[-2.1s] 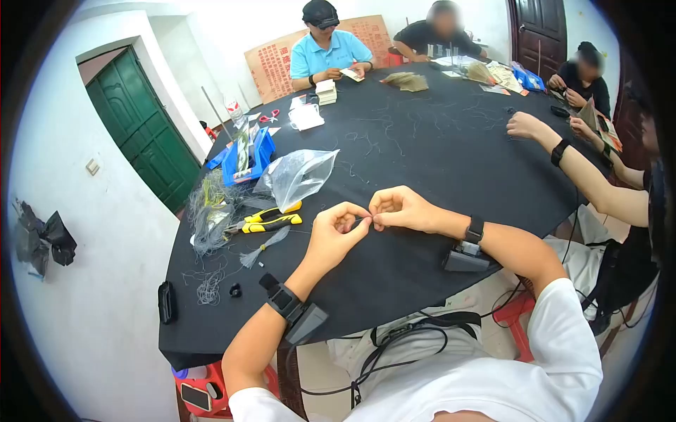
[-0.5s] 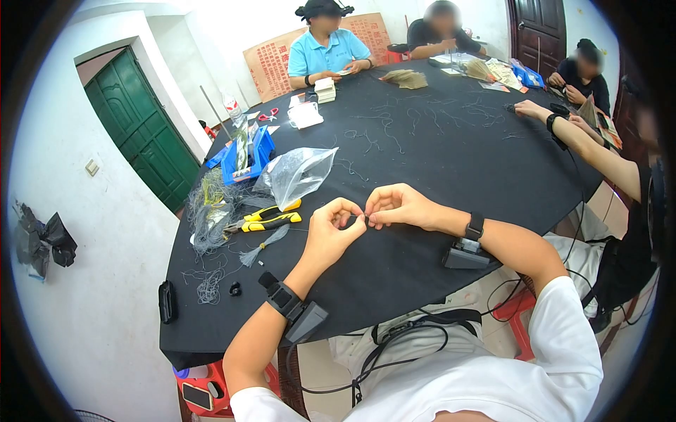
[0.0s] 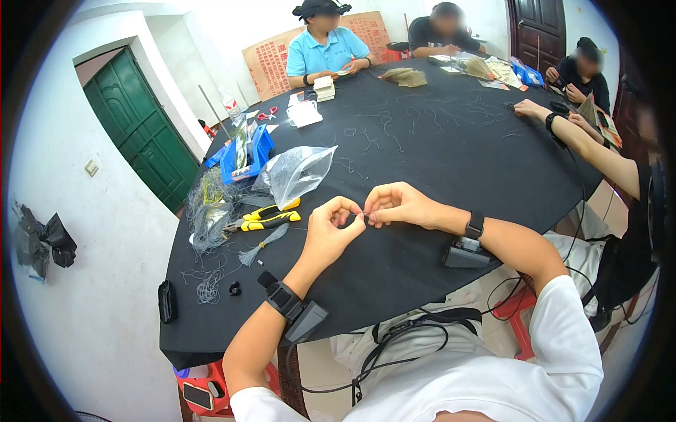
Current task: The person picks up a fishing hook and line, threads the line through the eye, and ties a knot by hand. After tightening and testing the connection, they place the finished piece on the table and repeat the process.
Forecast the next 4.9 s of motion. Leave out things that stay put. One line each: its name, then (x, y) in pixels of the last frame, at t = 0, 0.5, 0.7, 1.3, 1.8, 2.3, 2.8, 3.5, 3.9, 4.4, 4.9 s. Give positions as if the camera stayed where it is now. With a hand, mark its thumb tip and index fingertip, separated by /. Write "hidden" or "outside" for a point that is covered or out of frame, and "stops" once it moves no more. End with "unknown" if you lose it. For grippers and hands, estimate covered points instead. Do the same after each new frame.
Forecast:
small metal fishing hook: (363, 215) (364, 216) (364, 216) (363, 216) (376, 221) (385, 230) (390, 246) (389, 247) (387, 247) (387, 246) (375, 221)
thin gray fishing line: (367, 216) (366, 217) (366, 217) (366, 217) (376, 220) (385, 223) (383, 210) (400, 189) (400, 190) (402, 193) (392, 191)
left hand: (361, 217)/(358, 216) (361, 218)/(358, 216) (361, 219)/(358, 217) (360, 217)/(357, 214) (373, 229)/(371, 220) (377, 235)/(378, 229) (383, 250)/(386, 244) (382, 249)/(382, 244) (380, 249)/(381, 244) (379, 249)/(381, 244) (368, 225)/(366, 221)
right hand: (372, 218)/(367, 214) (372, 218)/(367, 214) (373, 219)/(367, 215) (374, 213)/(366, 215) (373, 208)/(349, 216) (376, 195)/(355, 203) (384, 177)/(374, 175) (423, 139)/(420, 136) (423, 138)/(419, 137) (424, 136)/(424, 138) (410, 144)/(408, 147)

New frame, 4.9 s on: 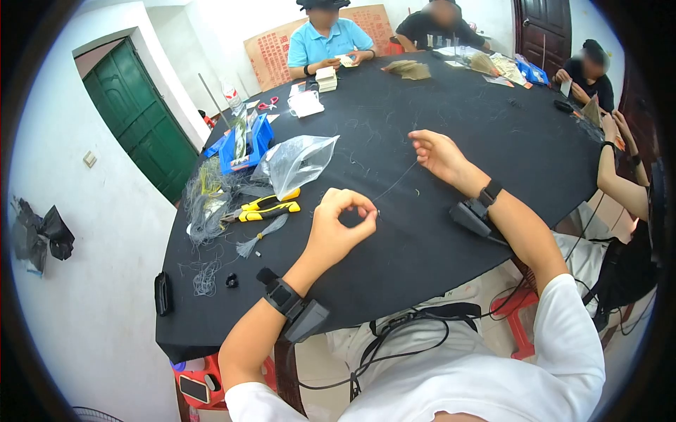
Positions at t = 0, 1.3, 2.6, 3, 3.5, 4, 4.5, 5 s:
small metal fishing hook: (378, 212) (366, 200) stops
thin gray fishing line: (396, 181) (369, 197) (372, 199) (369, 208) (371, 202) stops
left hand: (370, 216)/(368, 212) (360, 205)/(357, 200) (361, 208)/(359, 202) (363, 205)/(362, 202) (364, 207)/(362, 205) stops
right hand: (414, 134)/(412, 138) (378, 198)/(375, 193) (375, 200)/(370, 195) (373, 215)/(371, 211) (376, 203)/(374, 205) stops

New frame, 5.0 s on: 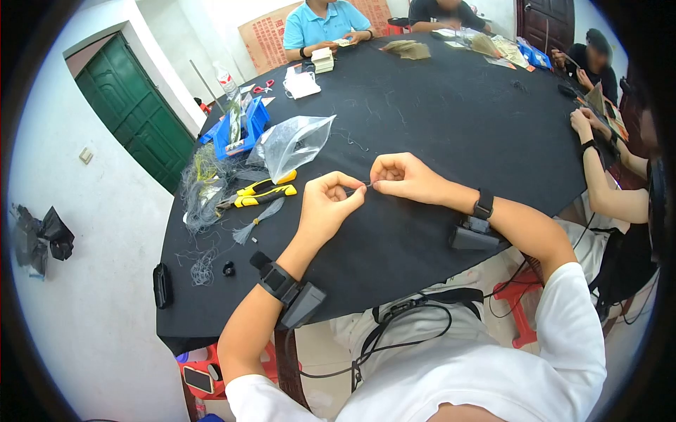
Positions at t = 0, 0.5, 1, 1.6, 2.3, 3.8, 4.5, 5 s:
left hand: (363, 192)/(360, 191) (361, 191)/(359, 189) (362, 193)/(361, 191) (363, 192)/(360, 191) (362, 192)/(360, 190) (354, 185)/(357, 183) stops

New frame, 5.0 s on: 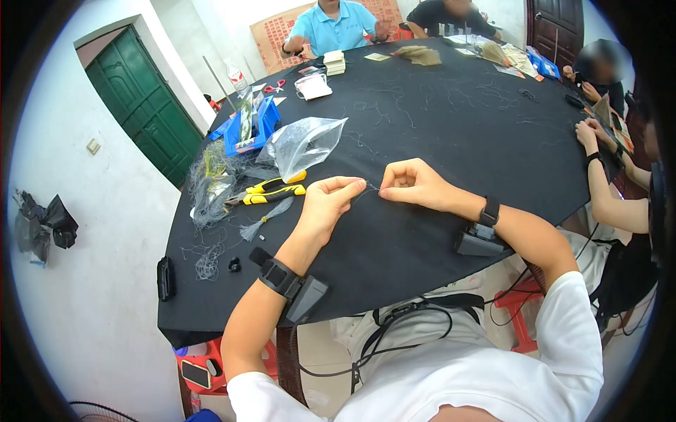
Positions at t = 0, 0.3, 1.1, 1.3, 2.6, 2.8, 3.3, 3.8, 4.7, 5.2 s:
thin gray fishing line: (375, 189) (374, 187) (378, 187) (381, 189) (382, 208) (379, 208) (375, 206) (375, 201) (372, 199) (371, 195)
left hand: (361, 184)/(363, 183) (363, 185)/(363, 184) (367, 188)/(368, 187) (372, 192)/(372, 189) (369, 184)/(375, 182) stops
right hand: (384, 194)/(385, 195) (384, 188)/(384, 188) (385, 178)/(384, 178) (386, 175)/(385, 176) (381, 187)/(384, 189) (380, 196)/(383, 196) (378, 202)/(383, 202) (379, 205)/(377, 205) (379, 191)/(377, 190) (384, 188)/(382, 187)

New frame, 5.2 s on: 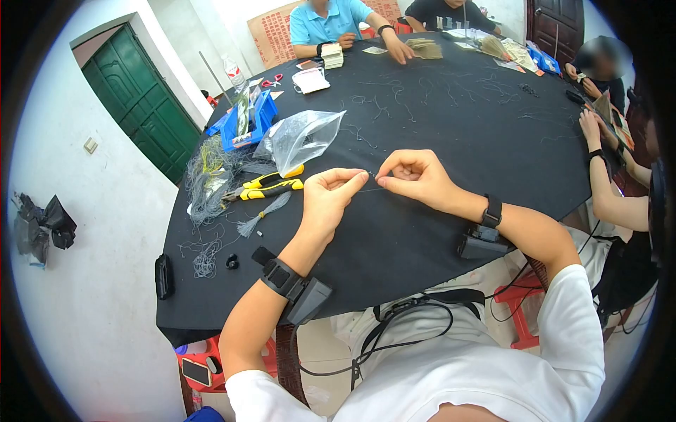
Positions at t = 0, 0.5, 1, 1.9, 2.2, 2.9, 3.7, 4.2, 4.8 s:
small metal fishing hook: (370, 174) (368, 174) (366, 172) (369, 173) (369, 173) (370, 176) (374, 183) (376, 184) (378, 190)
thin gray fishing line: (371, 190) (370, 188) (367, 190) (369, 191) (369, 192) (371, 191) (377, 192) (381, 189) (390, 196)
left hand: (365, 177)/(365, 175) (363, 176)/(362, 173) (362, 173)/(362, 170) (364, 176)/(363, 173) (364, 175)/(364, 172) (365, 178)/(365, 175) (372, 186)/(372, 183) (373, 189)/(371, 188) (372, 192)/(370, 189)

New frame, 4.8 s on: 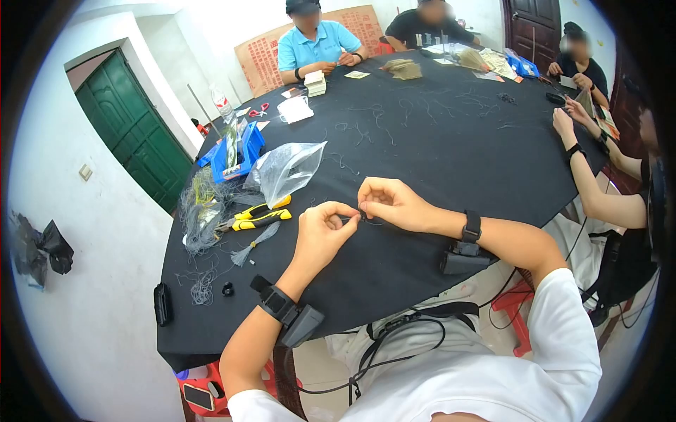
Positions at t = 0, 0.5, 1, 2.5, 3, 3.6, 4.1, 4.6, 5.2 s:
small metal fishing hook: (360, 216) (363, 217) (361, 215) (359, 206) stops
thin gray fishing line: (371, 222) (367, 218) (366, 214) (364, 217) stops
left hand: (354, 218)/(353, 216) (357, 222)/(356, 220) (355, 220)/(353, 217) (354, 210)/(354, 206) (345, 205)/(345, 202) (348, 206)/(349, 203) stops

